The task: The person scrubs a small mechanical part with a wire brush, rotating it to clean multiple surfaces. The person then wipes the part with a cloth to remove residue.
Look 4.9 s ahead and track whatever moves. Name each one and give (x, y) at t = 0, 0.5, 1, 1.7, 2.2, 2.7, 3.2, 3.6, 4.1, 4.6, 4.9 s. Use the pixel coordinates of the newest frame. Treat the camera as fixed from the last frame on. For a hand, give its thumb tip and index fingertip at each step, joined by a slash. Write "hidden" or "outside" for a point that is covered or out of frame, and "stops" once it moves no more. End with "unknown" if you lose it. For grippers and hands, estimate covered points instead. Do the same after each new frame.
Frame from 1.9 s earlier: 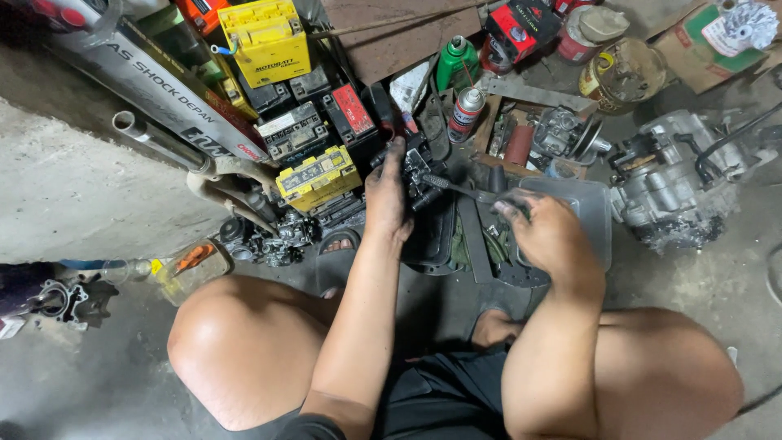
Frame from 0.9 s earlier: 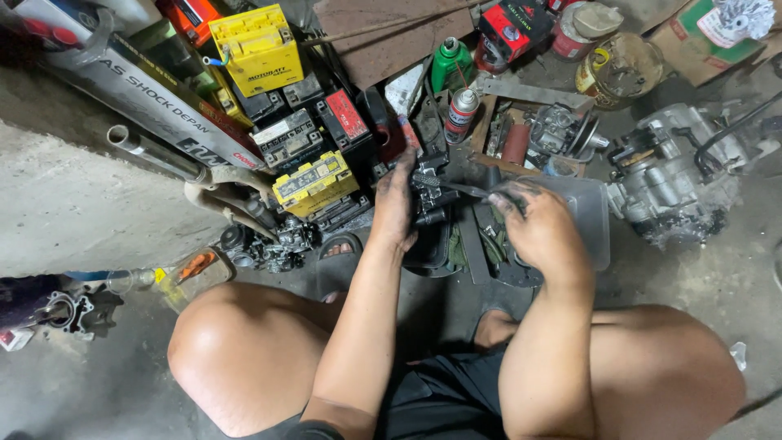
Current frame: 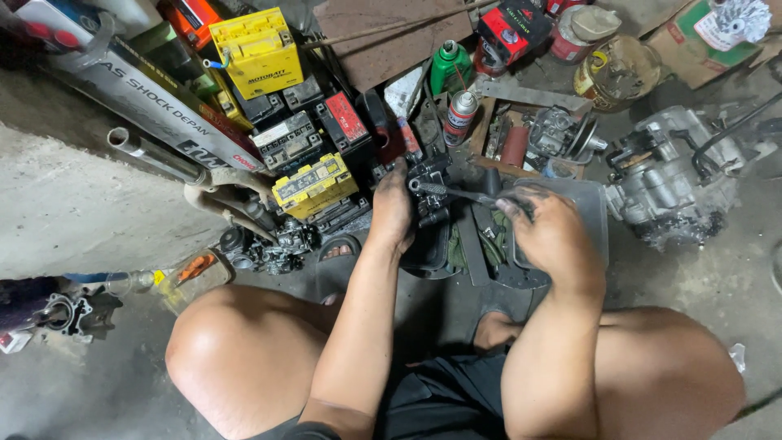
black brake caliper: (423, 191) (423, 190) (423, 189) (424, 190) (427, 186) (424, 185) (421, 183) (421, 183) (433, 188) (442, 195) (424, 197)
small wire brush: (479, 198) (476, 197) (478, 201) (489, 190) (491, 195) (491, 190) (501, 187) (494, 184) (502, 187) (501, 200) (490, 190)
left hand: (399, 158)/(412, 167) (399, 157)/(412, 166) (396, 157)/(415, 168) (400, 156)/(415, 170) (412, 158)/(422, 175) (407, 155)/(425, 172) (398, 163)/(417, 174) (395, 170)/(419, 180) (423, 167)/(431, 179) (437, 173)/(434, 177) (397, 153)/(424, 169)
right hand: (502, 201)/(502, 196) (499, 201)/(497, 194) (502, 201)/(502, 196) (511, 196)/(516, 191) (516, 206)/(532, 200) (514, 198)/(523, 194) (520, 198)/(526, 197) (519, 202)/(530, 210) (530, 203)/(545, 202) (525, 217)/(547, 221) (514, 201)/(525, 199)

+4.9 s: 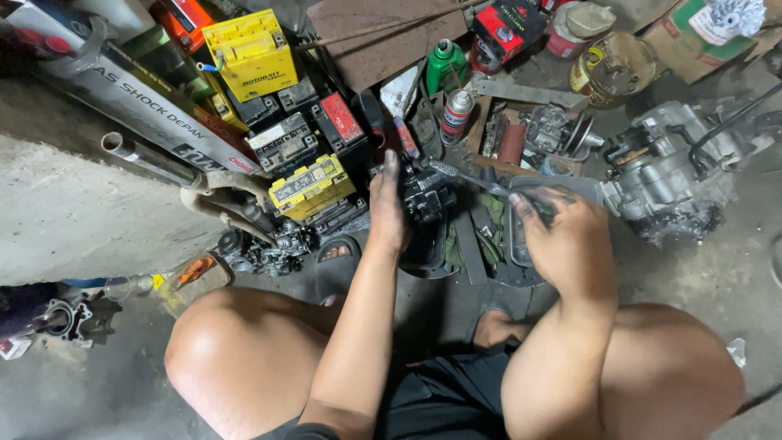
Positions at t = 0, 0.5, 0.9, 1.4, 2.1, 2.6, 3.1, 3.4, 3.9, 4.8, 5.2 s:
black brake caliper: (423, 194) (422, 195) (422, 200) (423, 207) (425, 213) (420, 201) (418, 195) stops
small wire brush: (489, 187) (473, 192) (477, 196) (478, 210) (481, 225) (471, 214) (459, 217) (475, 208) (463, 213) (450, 204) (456, 218)
left hand: (395, 151)/(423, 167) (396, 155)/(416, 171) (404, 162)/(428, 174) (411, 171)/(431, 181) (425, 180)/(431, 175) (411, 171)/(422, 173) (393, 167)/(426, 168) (383, 162)/(421, 161) (385, 152)/(427, 163) (392, 160)/(424, 164) (387, 160)/(417, 166)
right hand: (512, 198)/(523, 196) (497, 197)/(491, 197) (500, 195)/(498, 194) (505, 208)/(501, 206) (497, 222)/(504, 216) (495, 207)/(496, 200) (484, 208)/(479, 201) (506, 210)/(503, 202) (486, 209)/(477, 206) (476, 205)/(474, 199) (483, 223)/(482, 223)

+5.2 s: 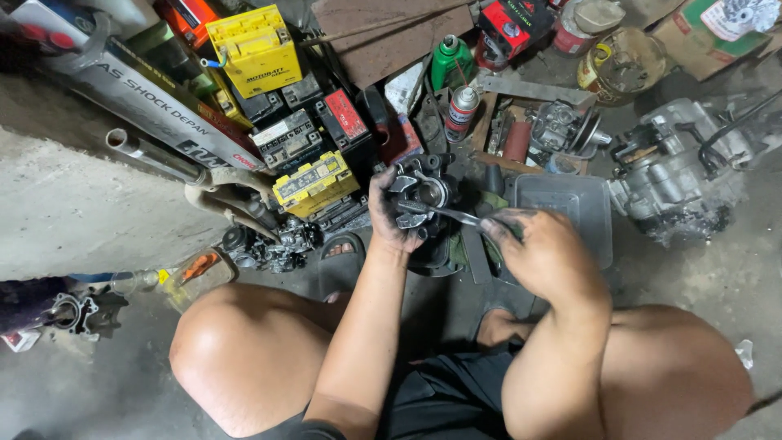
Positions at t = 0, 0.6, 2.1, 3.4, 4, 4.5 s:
black brake caliper: (418, 196) (426, 198) (389, 183) (401, 183) (386, 175) (389, 176)
small wire brush: (459, 218) (466, 205) (483, 202) (448, 221) (485, 197) (469, 206)
left hand: (391, 159)/(421, 165) (401, 164)/(428, 173) (357, 152)/(389, 154) (353, 153)/(390, 150) (342, 144)/(373, 146) (350, 147)/(377, 151)
right hand: (487, 223)/(486, 223) (485, 205)/(485, 198) (505, 220)/(511, 225) (467, 235)/(465, 241) (495, 207)/(527, 222) (485, 215)/(513, 223)

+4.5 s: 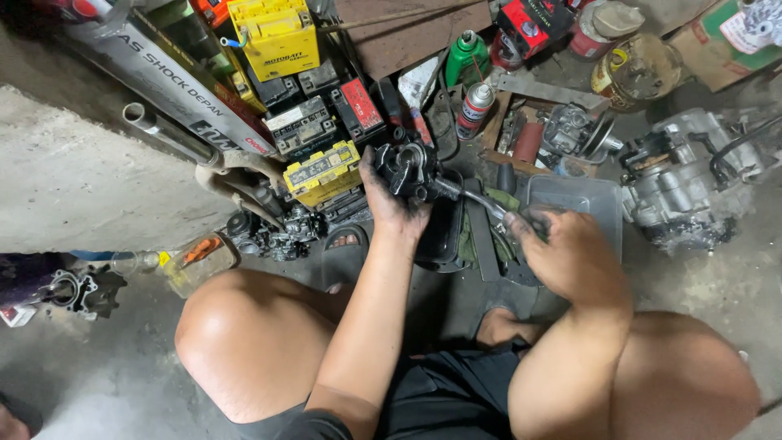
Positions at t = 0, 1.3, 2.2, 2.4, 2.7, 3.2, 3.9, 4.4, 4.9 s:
left hand: (369, 138)/(396, 143) (415, 141)/(413, 152) (422, 133)/(410, 152) (422, 132)/(409, 153) (414, 134)/(402, 155) (424, 134)/(406, 154) (431, 138)/(406, 154) (418, 134)/(397, 152) (404, 135)/(389, 150)
right hand: (504, 215)/(530, 224) (522, 205)/(538, 195) (529, 206)/(544, 206) (513, 200)/(523, 204) (511, 208)/(515, 208) (515, 202)/(521, 197) (526, 203)/(539, 204) (517, 215)/(526, 211) (506, 229)/(512, 232)

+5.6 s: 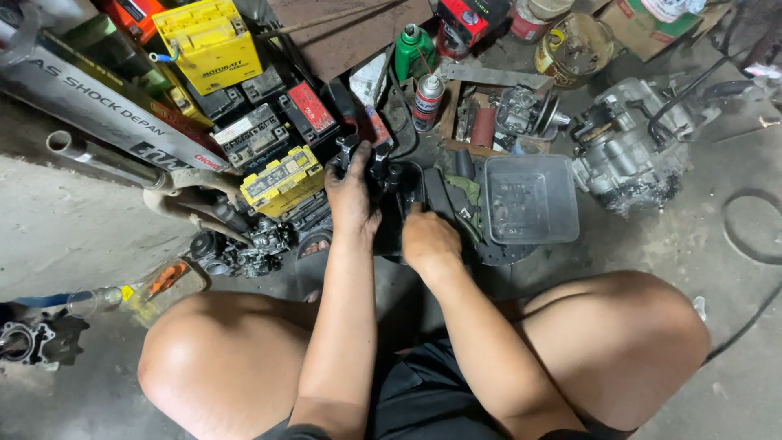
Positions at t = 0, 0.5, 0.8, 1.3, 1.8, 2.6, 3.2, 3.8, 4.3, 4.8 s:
black brake caliper: (365, 165) (369, 166) (374, 166) (380, 168) (384, 169) (387, 173) (391, 171) (400, 172) stops
small wire brush: (413, 210) (412, 241) stops
flat metal file bunched with small tools: (440, 205) (440, 205) (440, 205) (449, 223) (447, 218) (448, 207) (497, 181) (518, 186) stops
left hand: (369, 133)/(353, 146) (373, 138)/(358, 149) (381, 139)/(365, 149) (393, 144)/(375, 152) (395, 143)/(378, 152) (397, 149)/(381, 159) (402, 147)/(387, 157) (414, 149)/(396, 156) (409, 150)/(393, 158) (416, 148)/(400, 157)
right hand: (422, 226)/(420, 213) (449, 205)/(465, 203) (439, 209)/(460, 201) (436, 215)/(453, 193) (433, 215)/(460, 181) (431, 211)/(449, 201) (466, 188)/(491, 186) (491, 192)/(512, 191) (480, 192)/(501, 194) (478, 195)/(498, 193)

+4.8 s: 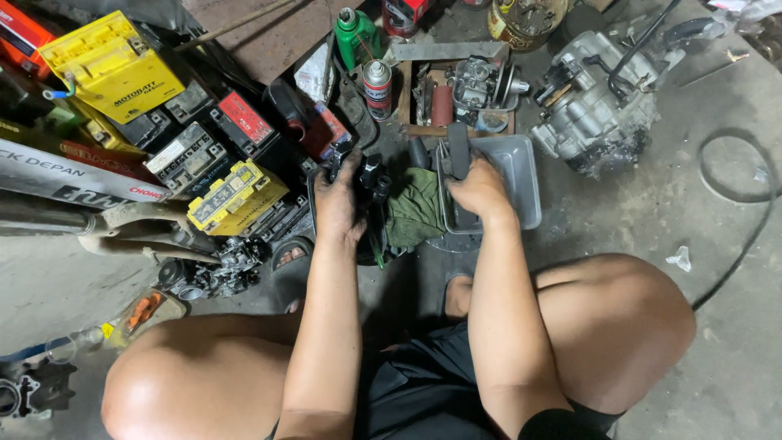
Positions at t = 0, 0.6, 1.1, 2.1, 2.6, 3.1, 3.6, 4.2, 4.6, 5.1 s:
black brake caliper: (354, 170) (350, 169) (346, 170) (358, 164) (365, 160) (384, 147) (395, 144) (375, 163) (375, 163) (383, 171)
green cloth: (414, 209) (414, 209) (408, 202) (409, 148) (392, 143) (414, 140) (423, 142) (418, 136) (435, 141) (396, 125)
flat metal file bunched with small tools: (461, 175) (461, 173) (443, 169) (443, 169) (443, 169) (443, 169) hidden hidden hidden hidden
left hand: (361, 141)/(349, 152) (358, 142)/(348, 152) (349, 140)/(342, 151) (357, 141)/(339, 146) (340, 143)/(344, 140) (346, 140)/(349, 132) (352, 144)/(365, 135) (360, 136)/(358, 140) (362, 135)/(363, 133) (375, 132)/(381, 133)
right hand: (441, 177)/(464, 171) (434, 200)/(458, 181) (420, 205)/(420, 195) (420, 140)/(416, 119) (367, 169)/(427, 120) (415, 126)/(426, 97) (438, 115)/(438, 99) (454, 121)/(437, 111) (477, 118)/(469, 97) (393, 128)/(389, 132)

